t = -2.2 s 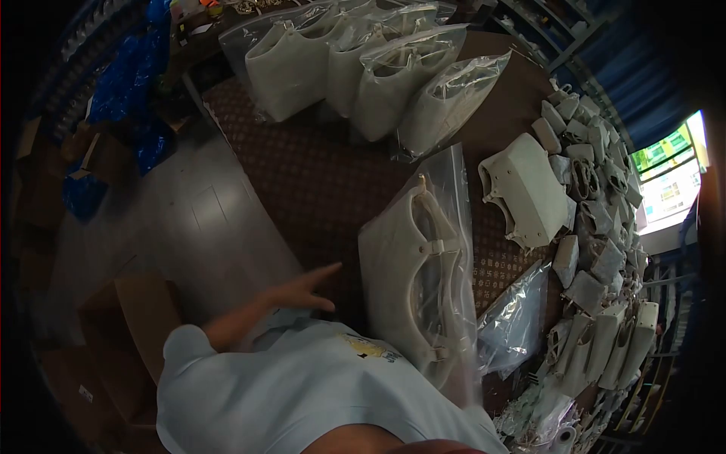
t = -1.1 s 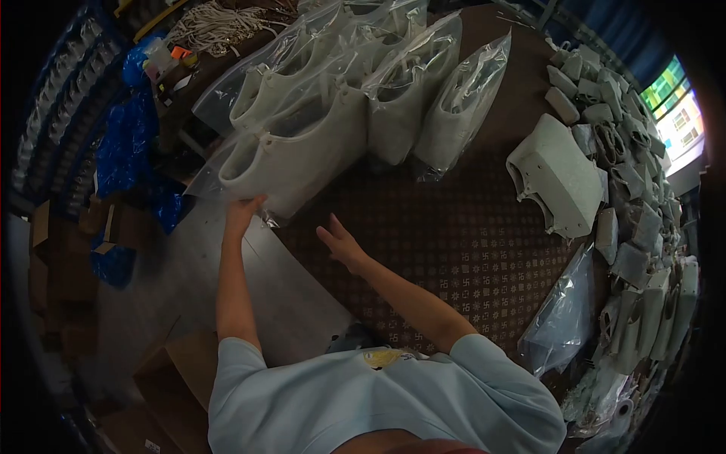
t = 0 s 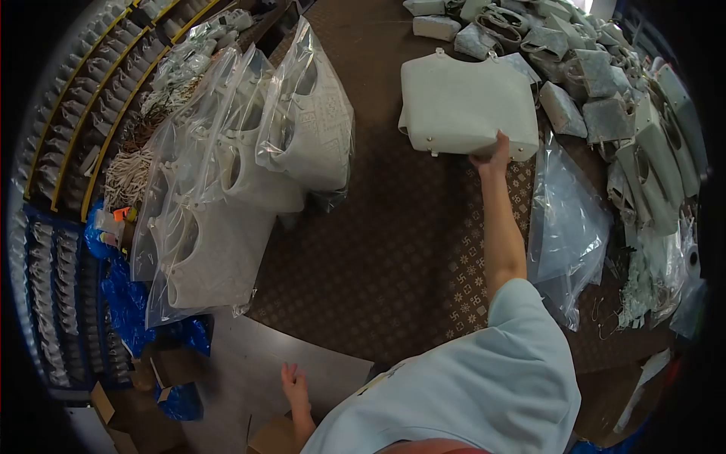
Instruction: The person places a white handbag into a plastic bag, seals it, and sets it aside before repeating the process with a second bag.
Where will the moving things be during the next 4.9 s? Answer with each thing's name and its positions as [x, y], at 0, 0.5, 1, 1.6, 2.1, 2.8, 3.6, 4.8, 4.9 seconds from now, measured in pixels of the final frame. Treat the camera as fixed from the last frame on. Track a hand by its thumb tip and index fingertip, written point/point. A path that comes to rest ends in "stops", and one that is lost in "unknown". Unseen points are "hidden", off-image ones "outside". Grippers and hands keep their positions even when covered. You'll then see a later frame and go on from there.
white embossed handbag: [467, 106] [447, 305] [451, 312] [451, 306] stops
clear plastic zip bag: [566, 225] [566, 225] [566, 225] [576, 242] [443, 248] [483, 193] [465, 263] [464, 286] [465, 287]
left hand: [301, 371]/[285, 363] [373, 272]/[351, 240] [400, 289]/[381, 277] [378, 288]/[362, 270] [432, 339]/[444, 308] [367, 165]/[367, 160] [399, 324]/[412, 318] [459, 339]/[460, 331] [460, 341]/[460, 336]
right hand: [503, 133]/[496, 137] [478, 253]/[468, 224] [525, 294]/[536, 280] [616, 249]/[616, 250] [485, 335]/[478, 330] [635, 189]/[632, 179] [496, 348]/[485, 350] [468, 329]/[466, 333] [468, 332]/[466, 337]

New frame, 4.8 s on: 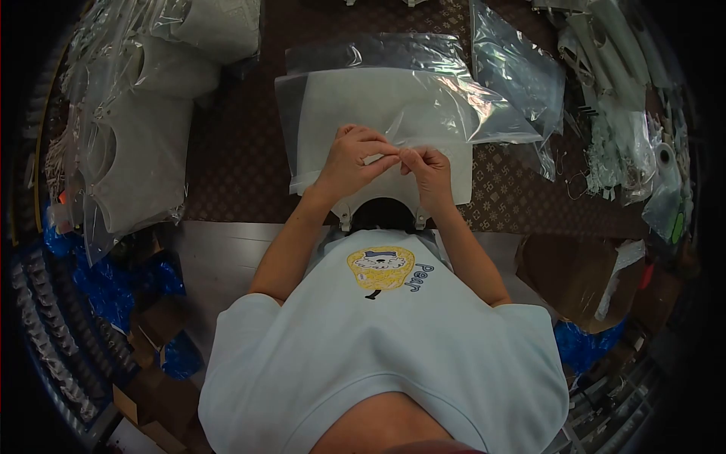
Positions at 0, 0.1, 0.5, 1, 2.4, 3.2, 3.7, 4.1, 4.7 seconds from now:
white embossed handbag: [383, 136] [383, 136] [383, 136] [383, 136] [383, 136] [383, 136] [384, 153] [383, 154] [373, 113]
clear plastic zip bag: [391, 104] [392, 104] [393, 110] [388, 113] [382, 68] [379, 28] [376, 44] [375, 53] [364, 81]
left hand: [396, 162]/[395, 152] [396, 161]/[396, 157] [399, 158]/[401, 154] [395, 139]/[394, 133] [267, 103]/[270, 111] [302, 69]/[312, 76] [296, 98]/[290, 98] [296, 104]/[298, 100] [253, 152]/[258, 145]
right hand: [406, 151]/[405, 158] [407, 154]/[406, 162] [410, 159]/[408, 164] [403, 161]/[401, 166] [513, 103]/[519, 106] [472, 83]/[458, 80] [471, 101]/[477, 92] [470, 113]/[470, 106] [501, 130]/[495, 148]

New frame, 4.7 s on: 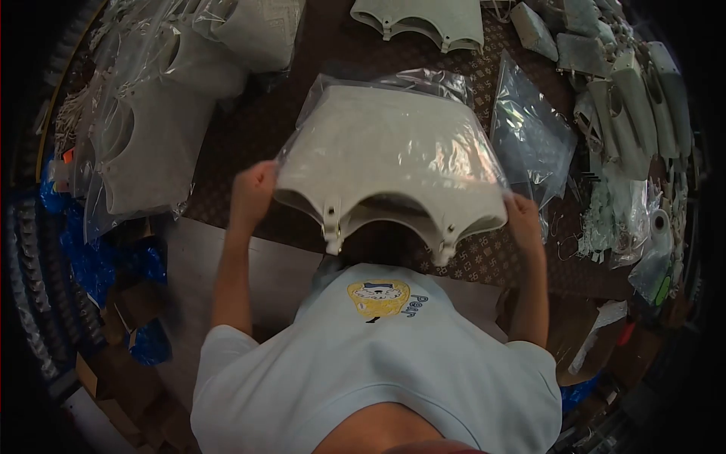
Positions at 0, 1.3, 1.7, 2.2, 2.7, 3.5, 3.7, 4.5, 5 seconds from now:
white embossed handbag: [391, 159] [379, 174] [391, 175] [391, 175] [391, 175] [391, 175] [391, 175] [391, 175] [396, 184]
clear plastic zip bag: [391, 131] [379, 147] [403, 162] [406, 160] [413, 158] [392, 148] [376, 143] [377, 142] [412, 167]
left hand: [270, 173]/[275, 166] [181, 153]/[178, 155] [187, 190]/[184, 178] [182, 195]/[182, 171] [181, 172]/[179, 149] [565, 164]/[559, 159] [561, 162]/[549, 152] [542, 161]/[534, 159] [292, 119]/[287, 122]
right hand: [506, 194]/[498, 209] [579, 162]/[586, 159] [583, 179]/[595, 154] [564, 155]/[572, 147] [562, 163]/[571, 160] [565, 172]/[574, 170] [568, 171]/[575, 166] [571, 174]/[579, 173] [577, 189]/[582, 190]

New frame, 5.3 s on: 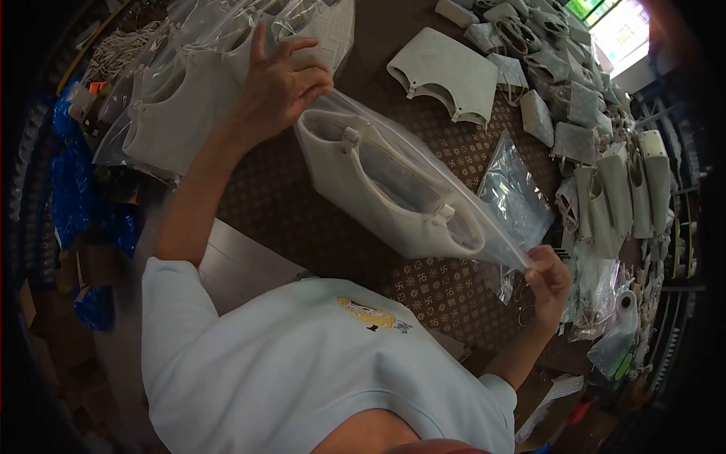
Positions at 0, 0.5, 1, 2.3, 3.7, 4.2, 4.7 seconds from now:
white embossed handbag: [386, 185] [381, 188] [360, 190] [367, 194] [229, 119] stops
white embossed handbag: [447, 74] [447, 74] [447, 74] [447, 74] [447, 74] [452, 82] [390, 214]
clear plastic zip bag: [403, 176] [396, 176] [376, 178] [379, 177] [215, 107] stops
left hand: [318, 95]/[321, 88] [315, 134]/[318, 117] [354, 93]/[322, 62] [281, 236]/[284, 192] [287, 230]/[271, 210] [289, 222]/[275, 206] [333, 194]/[331, 184]
right hand: [531, 271]/[533, 270] [480, 203]/[446, 199] [381, 83]/[345, 82] [426, 143]/[405, 144] [457, 116]/[459, 124] [459, 112]/[457, 116] [407, 288]/[399, 286]

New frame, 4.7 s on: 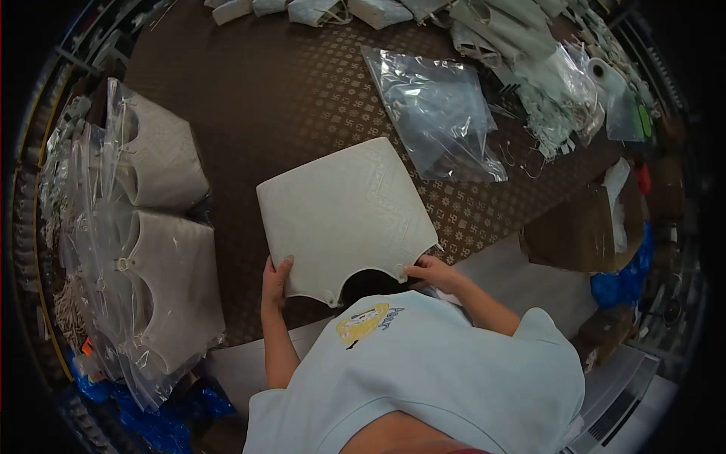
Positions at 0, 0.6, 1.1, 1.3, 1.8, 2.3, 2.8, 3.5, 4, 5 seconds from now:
clear plastic zip bag: [433, 113] [438, 109] [333, 143] [294, 175] [321, 207] [316, 183] [329, 196] [345, 166] [348, 183] [324, 185]
left hand: [288, 257]/[282, 246] [289, 266]/[267, 255] [308, 192]/[291, 178] [256, 234]/[257, 216] [257, 214]/[227, 217] [238, 210]/[232, 206] [329, 196]/[292, 170] [300, 219]/[262, 217] [307, 214]/[288, 190] [351, 247]/[349, 229]
right hand: [413, 260]/[407, 262] [481, 121]/[487, 123] [369, 252]/[357, 244] [378, 238]/[368, 216] [395, 232]/[394, 231] [425, 203]/[421, 204] [421, 185]/[418, 197] [462, 159]/[452, 159] [406, 204]/[399, 211] [360, 214]/[365, 224]

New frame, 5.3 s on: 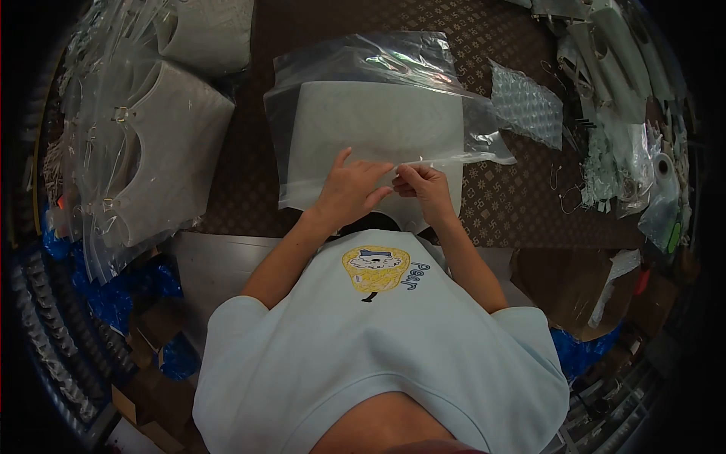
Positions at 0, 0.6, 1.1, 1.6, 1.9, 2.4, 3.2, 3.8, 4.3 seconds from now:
white embossed handbag: [378, 151] [378, 151] [378, 151] [378, 151] [378, 151] [378, 151] [376, 158] [375, 157] [360, 120]
clear plastic zip bag: [380, 111] [379, 111] [373, 121] [377, 108] [379, 93] [387, 8] [370, 41] [373, 74] [359, 101]
left hand: [379, 187]/[389, 168] [383, 175]/[383, 171] [385, 162]/[386, 159] [353, 162]/[351, 160] [269, 146]/[267, 144] [200, 47]/[213, 35] [286, 97]/[293, 111] [285, 135]/[291, 136] [219, 163]/[222, 139]
right hand: [403, 165]/[397, 171] [397, 171]/[392, 175] [385, 187]/[387, 192] [425, 160]/[431, 160] [503, 137]/[508, 137] [569, 60]/[553, 47] [460, 105]/[456, 109] [464, 139]/[462, 132] [523, 135]/[512, 152]

